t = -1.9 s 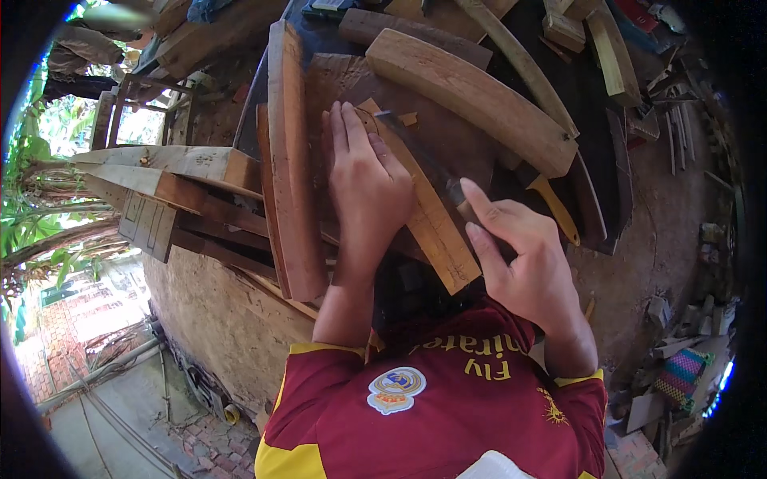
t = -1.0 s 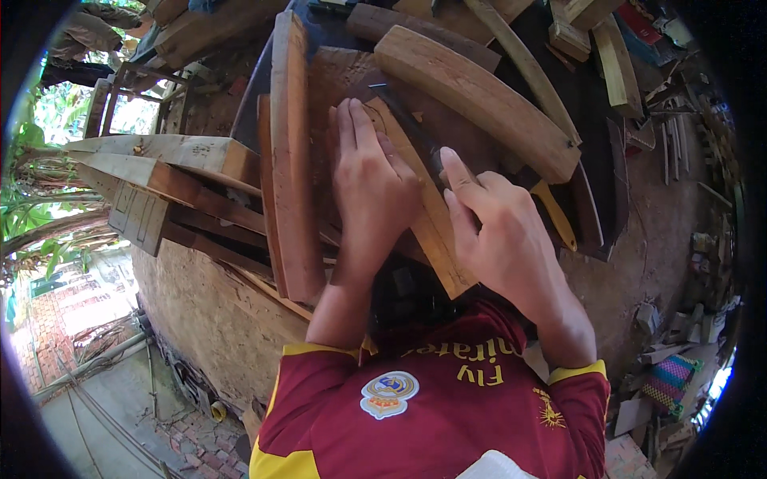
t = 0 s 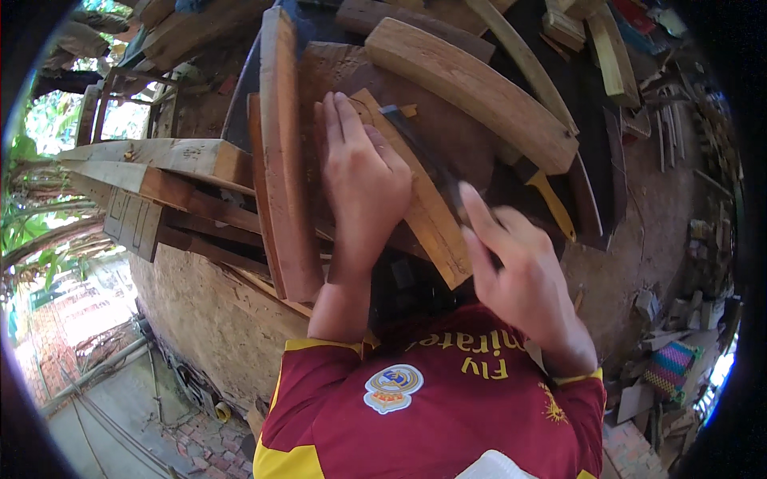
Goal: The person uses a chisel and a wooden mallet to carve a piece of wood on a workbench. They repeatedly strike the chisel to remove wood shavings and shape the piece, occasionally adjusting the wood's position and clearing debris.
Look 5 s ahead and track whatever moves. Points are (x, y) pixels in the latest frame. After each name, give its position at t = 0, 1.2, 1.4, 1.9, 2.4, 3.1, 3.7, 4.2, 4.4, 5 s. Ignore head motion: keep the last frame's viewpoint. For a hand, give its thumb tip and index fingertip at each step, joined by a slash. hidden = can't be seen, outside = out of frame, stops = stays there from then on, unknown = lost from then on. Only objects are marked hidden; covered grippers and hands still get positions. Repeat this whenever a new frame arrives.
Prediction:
yellowish wood block with drawn outline: (417, 189) (409, 202) (420, 198) (454, 175) stops
wooden-handled chisel: (455, 201) (553, 267) (579, 272) (605, 253) (600, 235) (644, 308) hidden hidden hidden hidden
left hand: (367, 127)/(338, 96) (398, 216)/(382, 157) (429, 230)/(393, 156) (465, 204)/(428, 134) (461, 236)/(441, 182) (438, 256)/(437, 244) (439, 254)/(439, 240) (426, 257)/(424, 245) (427, 256)/(425, 243) (440, 240)/(427, 235)
right hand: (478, 240)/(468, 192) (597, 315)/(603, 295) (640, 344)/(633, 320) (679, 308)/(664, 287) (677, 293)/(659, 276) (692, 348)/(682, 340) (503, 316)/(501, 318) (498, 320)/(498, 323) (499, 322)/(499, 326) (514, 300)/(515, 303)

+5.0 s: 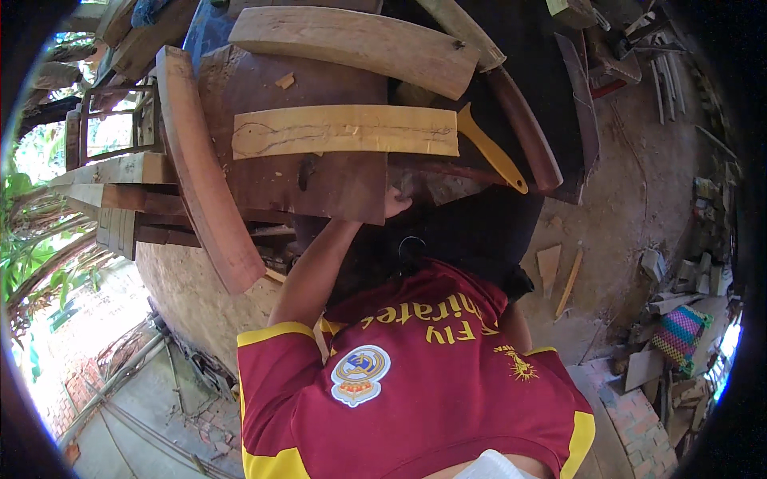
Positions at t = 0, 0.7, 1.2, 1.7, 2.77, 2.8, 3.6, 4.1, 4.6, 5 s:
yellowish wood block with drawn outline: (345, 128) (345, 128) (343, 152) (319, 148) (333, 162) (334, 163) (326, 152) (328, 151) stops
wooden-handled chisel: hidden (652, 270) (560, 195) (552, 196) (494, 176) (497, 177) (526, 186) (515, 193) (479, 194) (480, 196)
left hand: (410, 202)/(399, 198) (401, 225)/(406, 188) (386, 177)/(375, 127) (368, 177)/(364, 122) (376, 186)/(360, 139) (376, 187)/(360, 139) (361, 175)/(338, 129) (353, 176)/(339, 129) (348, 180)/(340, 130) (354, 184)/(344, 129)
right hand: (501, 262)/(503, 265) (695, 337)/(680, 328) (687, 241)/(658, 245) (667, 250)/(642, 251) (634, 213)/(612, 221) (634, 213)/(612, 221) (626, 228)/(608, 234) (593, 221)/(581, 229) (542, 226)/(532, 230) (554, 220)/(544, 221)

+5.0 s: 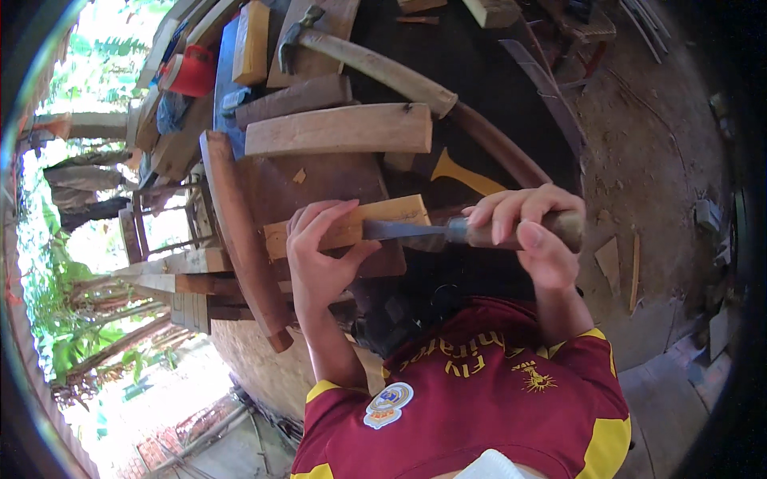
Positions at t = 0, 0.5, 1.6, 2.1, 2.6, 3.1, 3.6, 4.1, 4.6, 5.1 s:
wooden-handled chisel: (457, 231) (491, 228) (501, 217) (513, 220) (503, 215) (537, 212) (494, 216) (484, 216) (540, 216) (530, 205)
right hand: (531, 227)/(526, 232) (561, 235)/(557, 244) (569, 226)/(564, 242) (599, 231)/(588, 231) (592, 228)/(583, 227) (610, 227)/(601, 220) (578, 235)/(569, 234) (569, 226)/(557, 220) (611, 225)/(600, 218) (610, 206)/(600, 204)

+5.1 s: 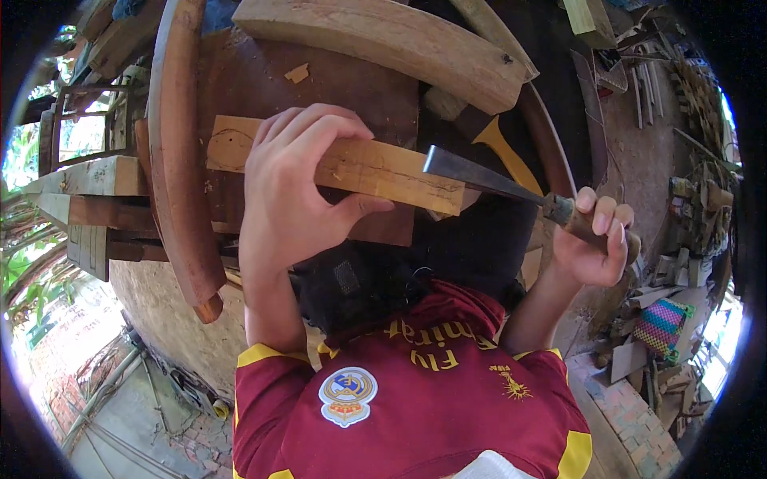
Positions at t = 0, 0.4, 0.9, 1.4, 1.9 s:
yellowish wood block with drawn outline: (338, 162) (339, 162) (347, 158) (325, 149) (325, 149)
wooden-handled chisel: (550, 206) (544, 208) (531, 212) (564, 191) (612, 152)
left hand: (378, 200)/(359, 137) (377, 201)/(356, 136) (389, 196)/(370, 131) (167, 315)/(158, 314) (212, 293)/(222, 291)
right hand: (624, 238)/(620, 234) (621, 235)/(614, 231) (606, 255)/(601, 239) (632, 230)/(622, 208) (677, 189)/(661, 164)

